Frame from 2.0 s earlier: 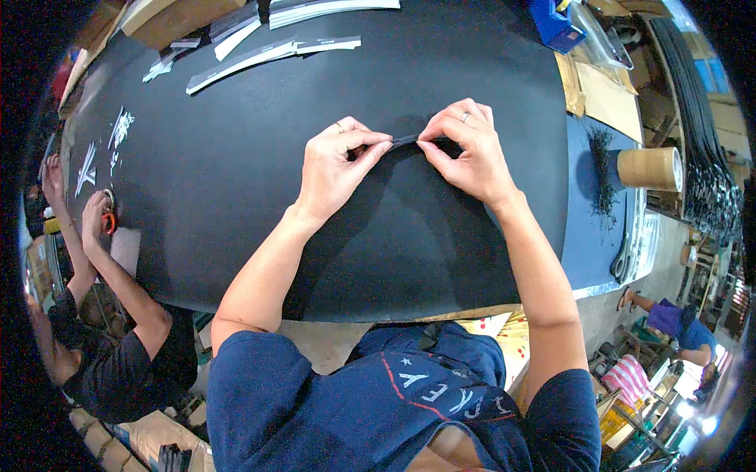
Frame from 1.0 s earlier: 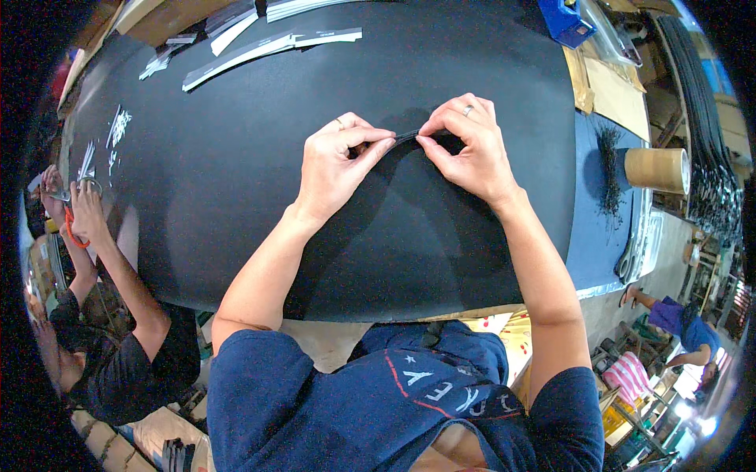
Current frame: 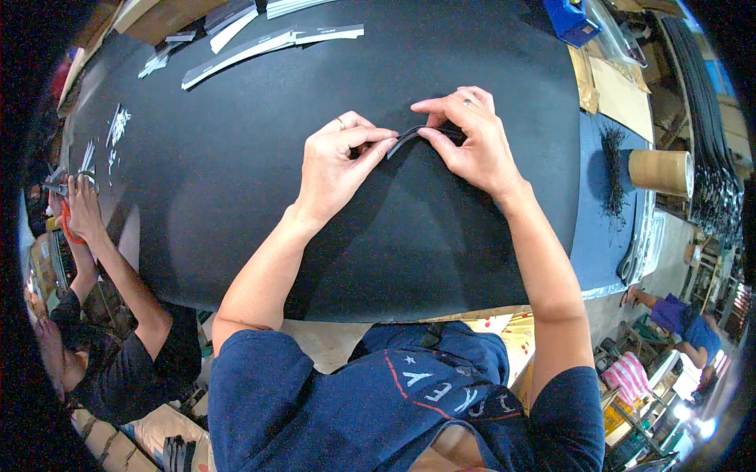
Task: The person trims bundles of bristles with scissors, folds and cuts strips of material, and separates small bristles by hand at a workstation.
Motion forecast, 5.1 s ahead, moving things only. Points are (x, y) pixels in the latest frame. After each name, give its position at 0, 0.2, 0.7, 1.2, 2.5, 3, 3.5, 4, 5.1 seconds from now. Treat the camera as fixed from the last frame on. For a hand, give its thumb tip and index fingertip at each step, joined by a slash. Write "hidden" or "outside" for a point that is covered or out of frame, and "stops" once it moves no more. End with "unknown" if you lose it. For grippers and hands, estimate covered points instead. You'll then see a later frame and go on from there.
short grey and white strip: (408, 137) (411, 135) (503, 206) (557, 282) (567, 263) (568, 265) (568, 265) (562, 294) (581, 287)
large black-handled scissors: (631, 250) (631, 250) (631, 250) (631, 250) (567, 308) (570, 303) (571, 302) (594, 304) (595, 318)
left hand: (389, 144)/(391, 133) (391, 150)/(392, 131) (474, 210)/(488, 196) (549, 268)/(550, 264) (574, 259)/(568, 254) (574, 261)/(567, 257) (574, 261)/(568, 257) (564, 288)/(560, 283) (598, 280)/(593, 281)
right hand: (430, 132)/(426, 116) (431, 132)/(419, 102) (494, 210)/(500, 178) (575, 279)/(581, 268) (549, 328)/(557, 313) (551, 320)/(560, 306) (550, 320)/(560, 307) (567, 317)/(577, 301) (578, 323)/(589, 313)

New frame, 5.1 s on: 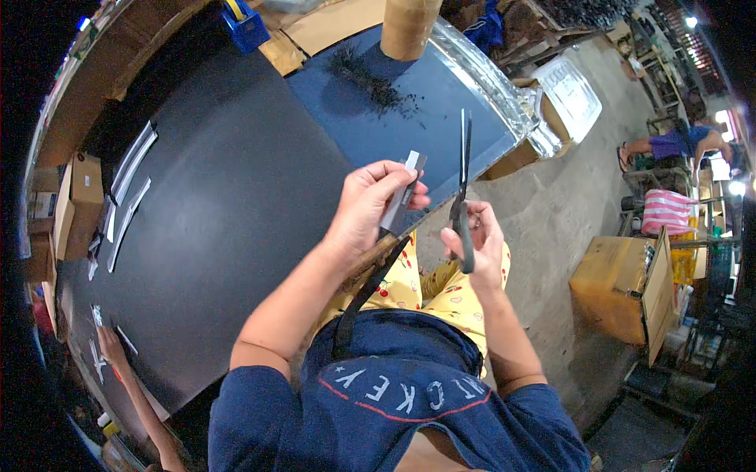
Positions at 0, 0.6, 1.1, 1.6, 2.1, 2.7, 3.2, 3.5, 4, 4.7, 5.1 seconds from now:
short grey and white strip: (402, 195) (382, 205) (380, 203) (354, 189) (235, 177) (136, 203) (137, 209) (137, 207) (138, 207) (158, 203) (148, 203)
large black-handled scissors: (462, 204) (429, 225) (427, 224) (464, 185) (476, 125) (475, 123) (478, 126) stops
left hand: (411, 171)/(415, 177) (403, 190)/(398, 195) (401, 189)/(399, 195) (370, 175)/(370, 179) (240, 154)/(243, 155) (141, 200)/(131, 202) (149, 203)/(139, 178) (150, 208)/(141, 183) (151, 207)/(142, 195) (169, 204)/(165, 198) (166, 199)/(165, 197)
right hand: (446, 226)/(465, 204) (425, 257)/(436, 234) (423, 256)/(435, 236) (453, 198)/(469, 180) (480, 132)/(489, 114) (484, 134)/(489, 114) stops

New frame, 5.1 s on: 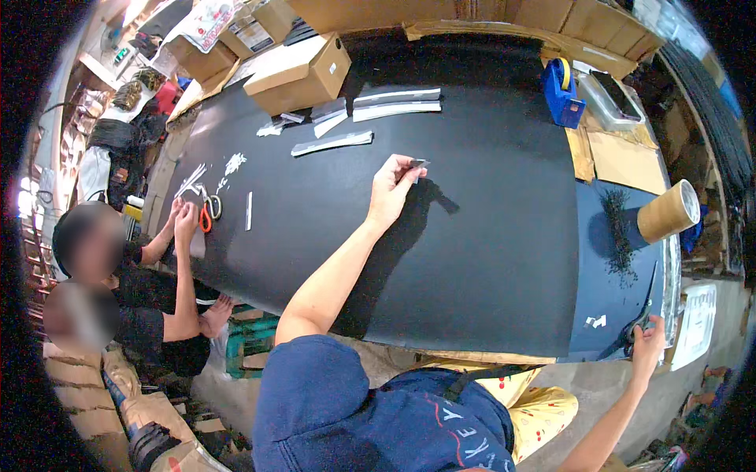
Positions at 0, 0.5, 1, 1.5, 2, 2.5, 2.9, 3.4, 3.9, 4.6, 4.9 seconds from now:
short grey and white strip: (417, 165) (319, 109) (332, 118) (338, 114) (335, 112) (330, 120) stops
pile of black bristles: (618, 232) (618, 232) (618, 232) (618, 232) (618, 232) (618, 232) (618, 232) (618, 232) (616, 233) (563, 258) (559, 259)
left hand: (414, 168)/(414, 166) (317, 113)/(315, 109) (332, 125)/(326, 119) (328, 125)/(329, 119) (325, 118)/(327, 115) (319, 109)/(322, 105) (421, 136)/(427, 130) (577, 273)/(585, 253) (571, 264)/(575, 258) (539, 247)/(545, 242) (533, 244)/(541, 236)
right hand: (639, 329)/(651, 319) (638, 331)/(651, 318) (639, 333)/(651, 320) (639, 335)/(651, 320) (640, 335)/(651, 321) (639, 334)/(652, 320) (640, 332)/(654, 321) (615, 240)/(637, 237) (611, 243)/(619, 237) (582, 246)/(592, 243) (602, 222)/(606, 224)

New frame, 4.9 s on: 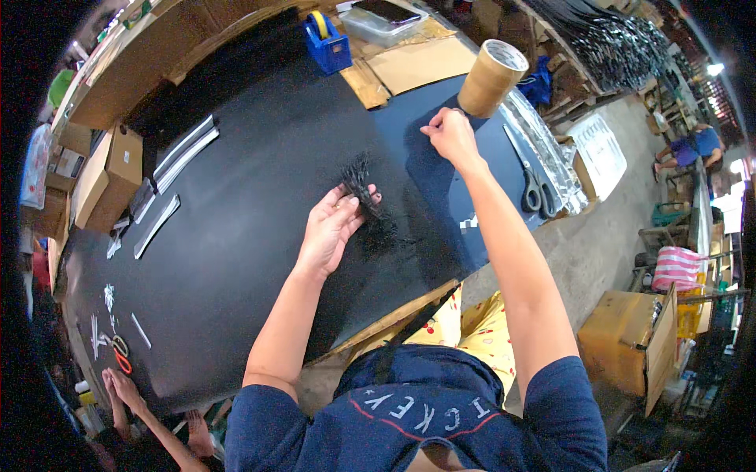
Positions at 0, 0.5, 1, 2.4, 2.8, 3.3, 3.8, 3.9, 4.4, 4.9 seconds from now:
pile of black bristles: (369, 201) (363, 203) (363, 203) (363, 203) (363, 203) (327, 177) (321, 168) (334, 168) (357, 166) (357, 166)
small tuft of black bristles: hidden (349, 183) (345, 154) (337, 121) (334, 133) (263, 146) (264, 146) (242, 150) (264, 138) (421, 159)
left hand: (356, 197)/(362, 184) (351, 188)/(351, 188) (349, 158)/(353, 153) (344, 130)/(351, 124) (337, 137)/(339, 138) (274, 145)/(280, 147) (268, 150)/(274, 147) (243, 153)/(249, 148) (266, 137)/(278, 131) (419, 164)/(429, 170)
right hand: (427, 130)/(433, 129) (450, 126)/(453, 121) (396, 168)/(392, 161) (379, 143)/(377, 140) (393, 141)/(387, 136) (370, 246)/(367, 243) (354, 231)/(354, 229) (366, 230)/(366, 228) (383, 194)/(382, 190) (433, 155)/(429, 141)

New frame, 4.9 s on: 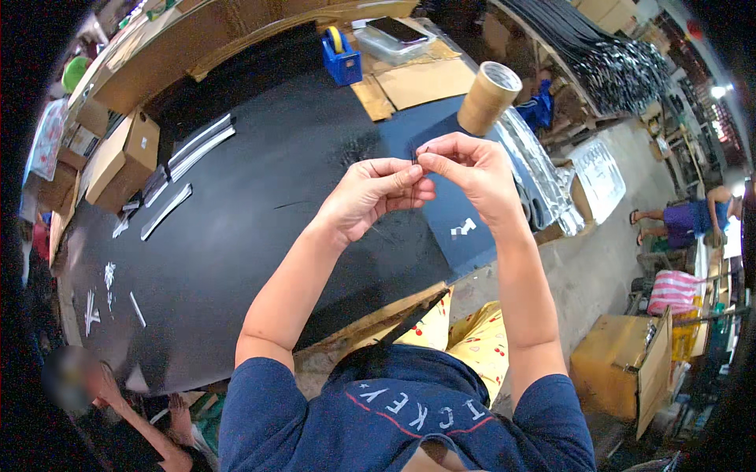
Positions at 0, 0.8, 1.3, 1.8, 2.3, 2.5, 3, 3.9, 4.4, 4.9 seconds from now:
small tuft of black bristles: (416, 164) (491, 202) (495, 201) (497, 178) (466, 137) (477, 109) (470, 56) (264, 197) (269, 195) (272, 195)
single black bristle: hidden hidden hidden hidden (503, 157) (532, 111) (539, 54) (532, 67) (502, 85) hidden
left hand: (414, 168)/(423, 174) (492, 203)/(494, 210) (497, 205)/(497, 209) (499, 180)/(502, 178) (471, 137)/(474, 136) (478, 111)/(480, 111) (481, 67)/(469, 50) (260, 197)/(261, 190) stops
right hand: (427, 161)/(424, 149) (512, 201)/(506, 174) (519, 211)/(504, 179) (502, 205)/(492, 192) (529, 170)/(526, 165) (550, 122)/(546, 117) (545, 49)/(542, 46) (543, 63)/(540, 62) (509, 82)/(503, 77) (507, 89)/(501, 85)

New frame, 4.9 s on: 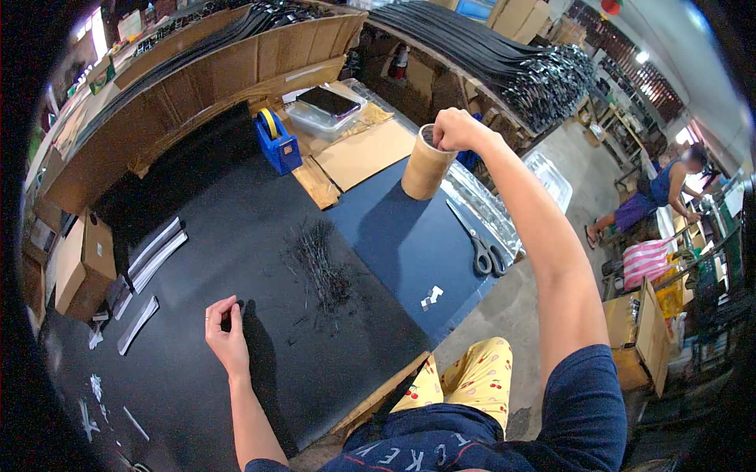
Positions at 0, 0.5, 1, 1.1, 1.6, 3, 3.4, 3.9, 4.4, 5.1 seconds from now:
small tuft of black bristles: (240, 302) (250, 299) (258, 303) (260, 304) (268, 308) (262, 312) (247, 315) (263, 329) (291, 339) (293, 343)
left hand: (233, 307)/(233, 301) (250, 305)/(246, 295) (278, 321)/(271, 323) (275, 321)/(270, 322) (271, 320)/(268, 318) (260, 317)/(256, 315) (252, 315)/(246, 318) (262, 322)/(258, 330) (293, 342)/(285, 346) (291, 333)/(295, 341)
right hand: (445, 145)/(439, 141) (403, 214)/(400, 197) (322, 284)/(352, 268) (300, 291)/(345, 266) (294, 299)/(315, 271) (305, 341)/(306, 316) (311, 346)/(316, 340) (308, 339)/(313, 321) (297, 336)/(292, 341) (297, 365)/(303, 372)

